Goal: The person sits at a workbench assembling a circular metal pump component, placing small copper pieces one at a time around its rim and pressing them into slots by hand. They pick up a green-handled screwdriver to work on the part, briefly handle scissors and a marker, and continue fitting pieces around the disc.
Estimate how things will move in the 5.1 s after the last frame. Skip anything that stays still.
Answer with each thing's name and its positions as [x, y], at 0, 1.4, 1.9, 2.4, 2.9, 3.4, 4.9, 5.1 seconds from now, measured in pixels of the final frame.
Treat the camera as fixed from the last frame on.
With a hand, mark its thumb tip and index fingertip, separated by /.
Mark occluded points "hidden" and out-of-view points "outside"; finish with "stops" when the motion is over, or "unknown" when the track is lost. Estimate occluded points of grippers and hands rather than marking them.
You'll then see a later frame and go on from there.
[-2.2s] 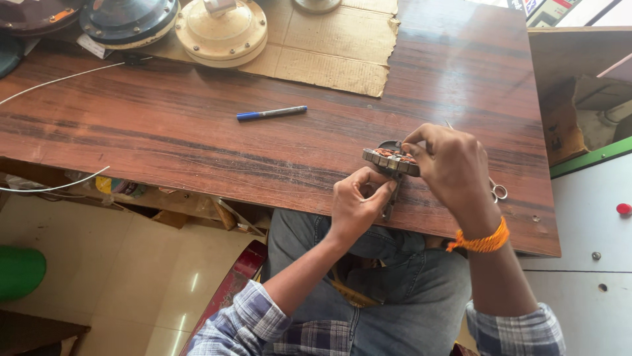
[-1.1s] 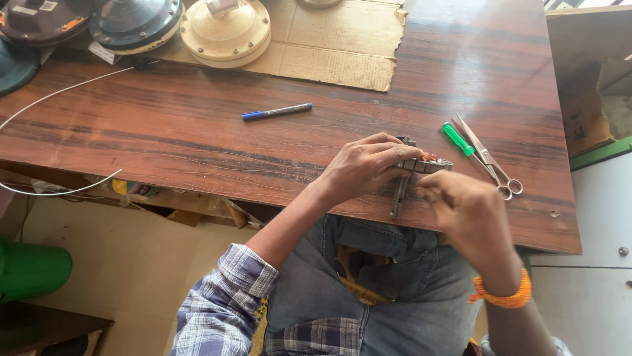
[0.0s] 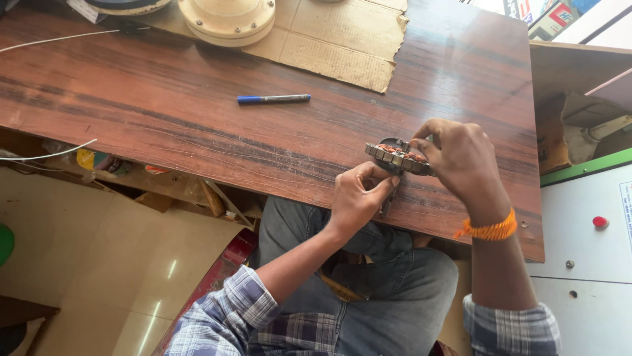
copper-wound metal stator with shaft: [398, 158] [412, 167] [401, 160] [399, 159] [421, 169] [408, 167] [406, 161] [414, 167]
left hand: [394, 181]/[392, 182] [396, 176]/[420, 157] [392, 196]/[392, 189] [396, 178]/[393, 176] [410, 184]/[426, 153] [396, 176]/[416, 151] [406, 171]/[403, 157] [408, 184]/[438, 145]
right hand: [414, 141]/[415, 141] [409, 210]/[407, 201] [424, 205]/[428, 199] [416, 141]/[414, 137] [444, 150]/[445, 148] [410, 194]/[409, 187] [440, 153]/[441, 148] [461, 156]/[462, 158]

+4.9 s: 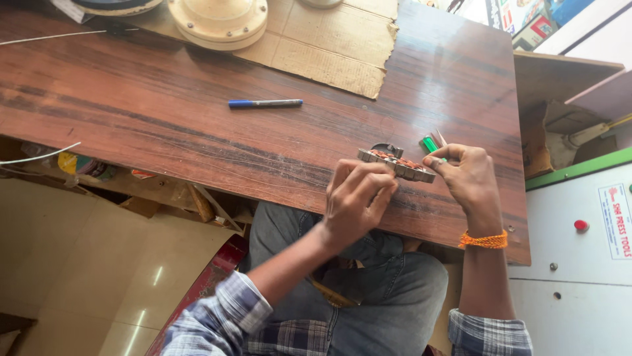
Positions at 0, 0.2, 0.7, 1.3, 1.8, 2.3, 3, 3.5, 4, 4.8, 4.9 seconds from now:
copper-wound metal stator with shaft: [397, 166] [405, 173] [399, 173] [400, 171] [385, 164] [395, 166] [394, 173] [387, 171] [387, 171] [416, 186] [416, 186]
green-handled screwdriver: [431, 146] [431, 146] [431, 146] [431, 146] [431, 146] [431, 146] [431, 146] [431, 146] [431, 146] [477, 208] [449, 197]
left hand: [397, 176]/[394, 162] [399, 189]/[428, 151] [386, 182]/[412, 150] [376, 188]/[411, 179] [385, 188]/[381, 189] [387, 169]/[383, 171] [384, 185]/[405, 162] [329, 162]/[327, 134] [281, 154]/[280, 148] [399, 203]/[424, 177] [407, 203]/[428, 176]
right hand: [429, 158]/[430, 154] [449, 161]/[450, 163] [389, 209]/[390, 202] [378, 228]/[380, 226] [404, 167]/[406, 165] [419, 152]/[423, 148] [400, 201]/[398, 192] [379, 285]/[382, 274] [450, 222]/[450, 217] [499, 266]/[527, 259] [470, 254]/[501, 250]

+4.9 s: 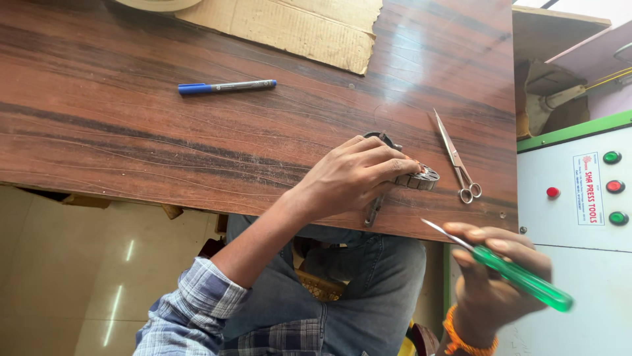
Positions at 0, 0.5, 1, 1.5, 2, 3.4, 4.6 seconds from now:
green-handled screwdriver: [497, 264] [457, 223] [444, 235] [460, 231] [433, 229] [469, 246] [463, 226]
left hand: [398, 193]/[423, 166] [408, 191]/[425, 164] [395, 188]/[416, 163] [391, 189]/[414, 164] [394, 181]/[414, 158] [403, 188]/[426, 145] [391, 204]/[411, 179]
right hand: [466, 250]/[497, 245] [426, 203]/[449, 198] [414, 219]/[435, 211] [423, 216]/[442, 202] [406, 207]/[426, 197] [438, 228]/[456, 217] [429, 227]/[439, 204]

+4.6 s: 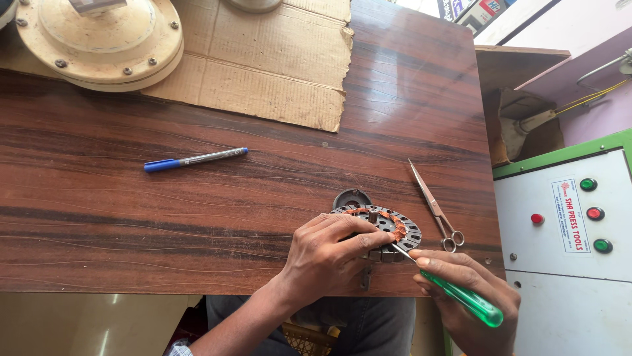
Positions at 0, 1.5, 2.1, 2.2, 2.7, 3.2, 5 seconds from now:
copper-wound metal stator with shaft: [383, 229] [380, 230] [380, 223] [378, 222] [369, 227] stops
green-handled screwdriver: [447, 286] [425, 271] [418, 224] [420, 218] [416, 212] [399, 211] [399, 211]
left hand: [376, 255]/[393, 232] [376, 254]/[389, 228] [362, 242]/[377, 222] [361, 237]/[374, 214] [317, 241]/[308, 176] [192, 162]/[173, 146] unknown
right hand: [416, 279]/[423, 256] [399, 266]/[404, 244] [404, 228]/[412, 218] [403, 215]/[411, 210] [395, 208]/[406, 204] [391, 205]/[390, 200] [244, 284]/[223, 249]

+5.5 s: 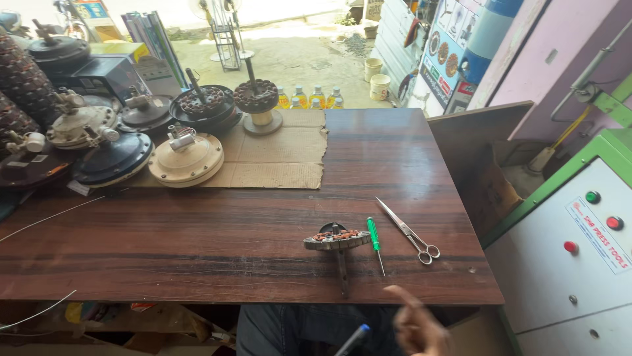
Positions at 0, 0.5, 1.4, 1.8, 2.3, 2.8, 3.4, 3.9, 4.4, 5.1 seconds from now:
copper-wound metal stator with shaft: [337, 239] [337, 239] [349, 240] [347, 239] [342, 240] stops
blue and grey marker pen: hidden hidden [409, 263] [386, 268] [394, 266] [396, 264] [397, 260] [369, 327] [357, 317] [286, 251]
right hand: [410, 329]/[394, 295] [346, 331]/[338, 336] [377, 257]/[384, 242] [374, 266]/[377, 246] [378, 264]/[378, 253] [379, 263]/[378, 251] [382, 260]/[382, 249] [371, 330]/[368, 311] [352, 328]/[355, 313] [404, 296]/[395, 295]

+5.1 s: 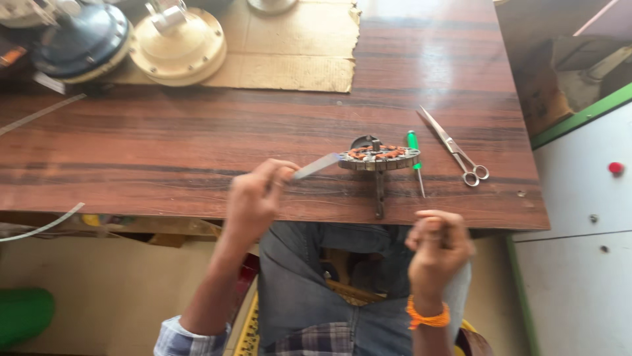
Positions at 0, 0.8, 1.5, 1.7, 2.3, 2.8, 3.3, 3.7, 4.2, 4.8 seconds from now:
copper-wound metal stator with shaft: [378, 158] [378, 158] [387, 159] [392, 160] [395, 160] [396, 159] [398, 159] [393, 155] [381, 153] [382, 157]
green-handled screwdriver: [416, 160] [418, 158] [450, 197] [449, 195] [416, 201] [429, 199] [443, 197] [445, 160] [424, 160] [424, 160]
blue and grey marker pen: [314, 167] [281, 153] stops
left hand: [292, 174]/[298, 175] [346, 186]/[347, 151] [392, 182]/[390, 139] [393, 179]/[396, 153] [398, 178]/[398, 153] [407, 175]/[409, 151] [407, 175]/[410, 151] [386, 166]/[392, 128] [362, 163]/[361, 137] [362, 174]/[361, 153]
right hand: [435, 215]/[423, 213] [421, 172]/[430, 142] [434, 195]/[454, 185] [431, 195]/[446, 181] [403, 200]/[411, 187] [412, 194]/[418, 180] [430, 193]/[444, 183] [441, 159]/[455, 153] [432, 152]/[434, 154] [434, 166]/[435, 167]

